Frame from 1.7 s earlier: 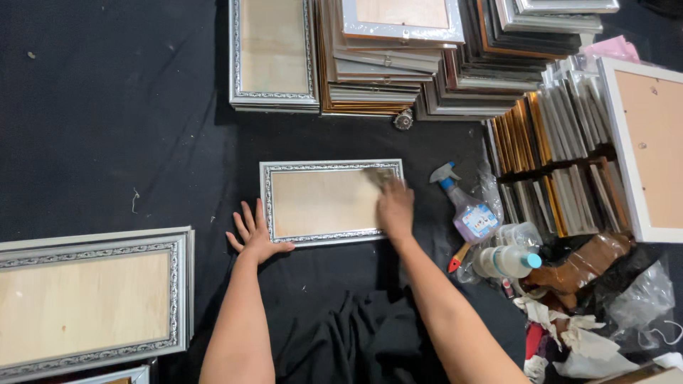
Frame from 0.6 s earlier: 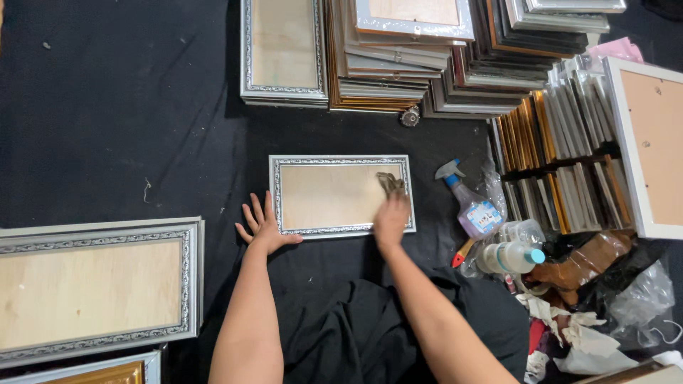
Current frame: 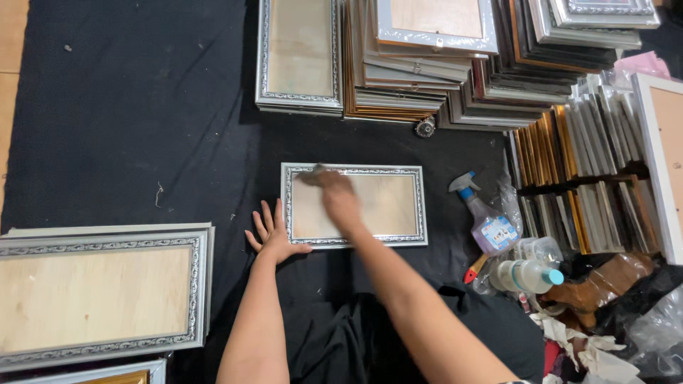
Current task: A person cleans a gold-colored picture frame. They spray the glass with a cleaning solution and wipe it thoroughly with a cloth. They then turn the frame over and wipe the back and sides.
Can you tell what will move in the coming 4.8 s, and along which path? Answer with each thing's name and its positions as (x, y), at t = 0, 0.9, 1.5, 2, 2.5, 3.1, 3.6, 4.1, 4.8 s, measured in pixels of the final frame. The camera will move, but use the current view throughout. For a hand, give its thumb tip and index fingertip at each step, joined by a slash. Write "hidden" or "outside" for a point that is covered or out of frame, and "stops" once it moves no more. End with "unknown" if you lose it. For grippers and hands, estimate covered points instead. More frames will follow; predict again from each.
gray-brown cleaning cloth: (313, 176) (280, 157) (362, 179) (299, 212) (367, 199) (279, 232) (282, 235) (394, 210) (413, 209)
left hand: (311, 250)/(279, 200) (312, 250)/(279, 200) (309, 253)/(278, 200) (308, 248)/(278, 198) (303, 258)/(281, 200) (285, 254)/(280, 205) (279, 252)/(286, 203) (290, 252)/(287, 205) (309, 256)/(288, 205)
right hand: (321, 186)/(314, 173) (277, 175)/(275, 158) (359, 195)/(361, 182) (308, 226)/(301, 211) (356, 220)/(361, 204) (285, 251)/(278, 235) (288, 256)/(278, 241) (386, 226)/(388, 215) (410, 227)/(416, 214)

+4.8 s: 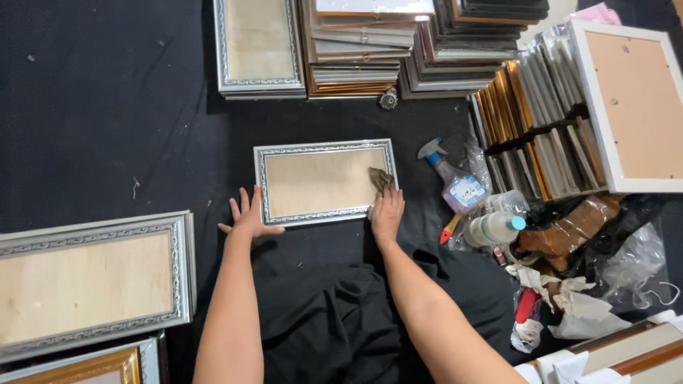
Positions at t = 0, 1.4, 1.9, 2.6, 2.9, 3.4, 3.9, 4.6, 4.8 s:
gray-brown cleaning cloth: (381, 180) (385, 135) (277, 142) (375, 154) (263, 157) (372, 170) (298, 176) (386, 174) (381, 153)
left hand: (282, 232)/(257, 187) (308, 221)/(258, 187) (289, 219)/(259, 189) (304, 225)/(255, 188) (296, 229)/(252, 189) (297, 229)/(253, 189) (257, 200)/(256, 189) (291, 208)/(256, 186) (289, 206)/(258, 187)
right hand: (380, 198)/(385, 185) (374, 150)/(380, 135) (271, 151)/(269, 137) (369, 175)/(368, 156) (262, 182)/(257, 166) (377, 186)/(374, 173) (288, 201)/(292, 183) (380, 195)/(385, 180) (375, 172)/(380, 160)

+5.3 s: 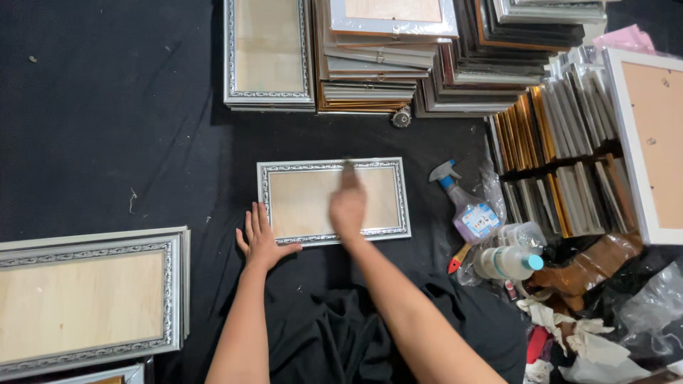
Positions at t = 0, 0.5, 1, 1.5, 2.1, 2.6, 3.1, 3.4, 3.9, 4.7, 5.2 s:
gray-brown cleaning cloth: (349, 172) (392, 161) (294, 157) (250, 208) (307, 219) (352, 227) (394, 179) (393, 198) (308, 167) (366, 182) (319, 232)
left hand: (302, 248)/(261, 203) (300, 249)/(262, 202) (298, 250)/(260, 203) (272, 240)/(243, 207) (277, 209)/(262, 195) (277, 218)/(263, 198) (278, 217)/(263, 198) (283, 223)/(263, 205) (306, 253)/(263, 205) (305, 252)/(263, 205) (311, 246)/(281, 211)
right hand: (336, 189)/(341, 166) (384, 181)/(390, 166) (287, 177)/(286, 157) (258, 231)/(250, 216) (272, 252)/(265, 244) (367, 246)/(353, 232) (396, 191)/(404, 174) (382, 217)/(391, 202) (297, 185)/(302, 165) (353, 203)/(362, 187) (386, 211)/(382, 204)

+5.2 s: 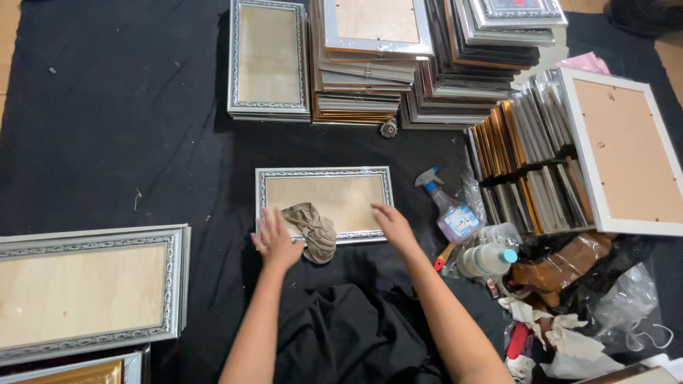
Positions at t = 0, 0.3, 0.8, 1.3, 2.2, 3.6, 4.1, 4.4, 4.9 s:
gray-brown cleaning cloth: (312, 229) (307, 220) (264, 208) (264, 183) (264, 222) (264, 229) (265, 173) (263, 187) (267, 199)
left hand: (304, 243)/(277, 210) (344, 246)/(327, 215) (286, 209)/(265, 191) (288, 195)/(272, 171) (285, 234)/(269, 209) (288, 243)/(269, 220) (286, 179)/(266, 159) (279, 202)/(266, 176) (286, 211)/(269, 186)
right hand: (374, 211)/(371, 205) (375, 218)/(386, 201) (382, 216)/(393, 204) (380, 216)/(392, 204) (384, 208)/(391, 208) (372, 216)/(384, 203) stops

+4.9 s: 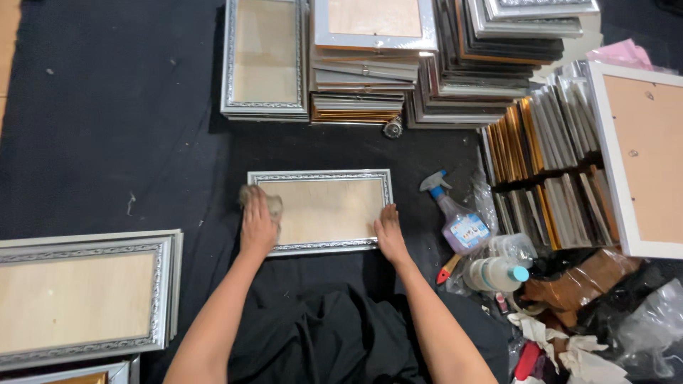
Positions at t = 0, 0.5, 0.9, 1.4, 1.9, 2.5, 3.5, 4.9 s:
gray-brown cleaning cloth: (260, 202) (358, 168) (386, 199) (351, 213) (263, 211) (361, 200) (365, 171) (354, 227)
left hand: (280, 214)/(262, 189) (375, 181)/(369, 165) (398, 221)/(396, 196) (363, 232)/(363, 210) (287, 220)/(268, 201) (362, 221)/(371, 199) (372, 183)/(377, 167) (368, 256)/(363, 218)
right hand: (375, 220)/(384, 208) (383, 218)/(385, 206) (429, 209)/(420, 203) (384, 217)/(384, 199) (381, 218)/(385, 201) (383, 218)/(386, 200) stops

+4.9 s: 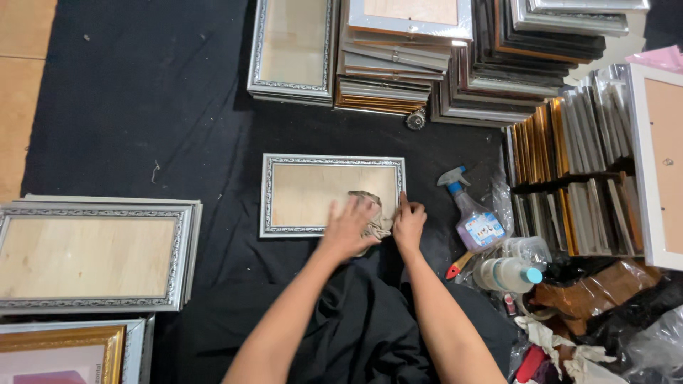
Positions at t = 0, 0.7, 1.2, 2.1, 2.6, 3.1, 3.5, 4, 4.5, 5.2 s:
gray-brown cleaning cloth: (367, 213) (327, 220) (291, 227) (396, 214) (389, 160) (261, 158) (380, 164) (295, 157) (282, 171) (281, 179)
left hand: (379, 243)/(377, 205) (267, 203)/(262, 191) (271, 204)/(262, 190) (282, 205)/(261, 189) (284, 204)/(264, 186) (285, 204)/(263, 187) (284, 204)/(262, 187) (283, 205)/(263, 187) (285, 207)/(262, 188) (276, 208)/(254, 190)
right hand: (401, 209)/(402, 191) (319, 227)/(325, 219) (285, 238)/(288, 219) (387, 231)/(399, 212) (390, 171)/(400, 152) (264, 163)/(260, 148) (372, 167)/(374, 158) (295, 164)/(296, 145) (277, 179)/(271, 174) (274, 191)/(262, 174)

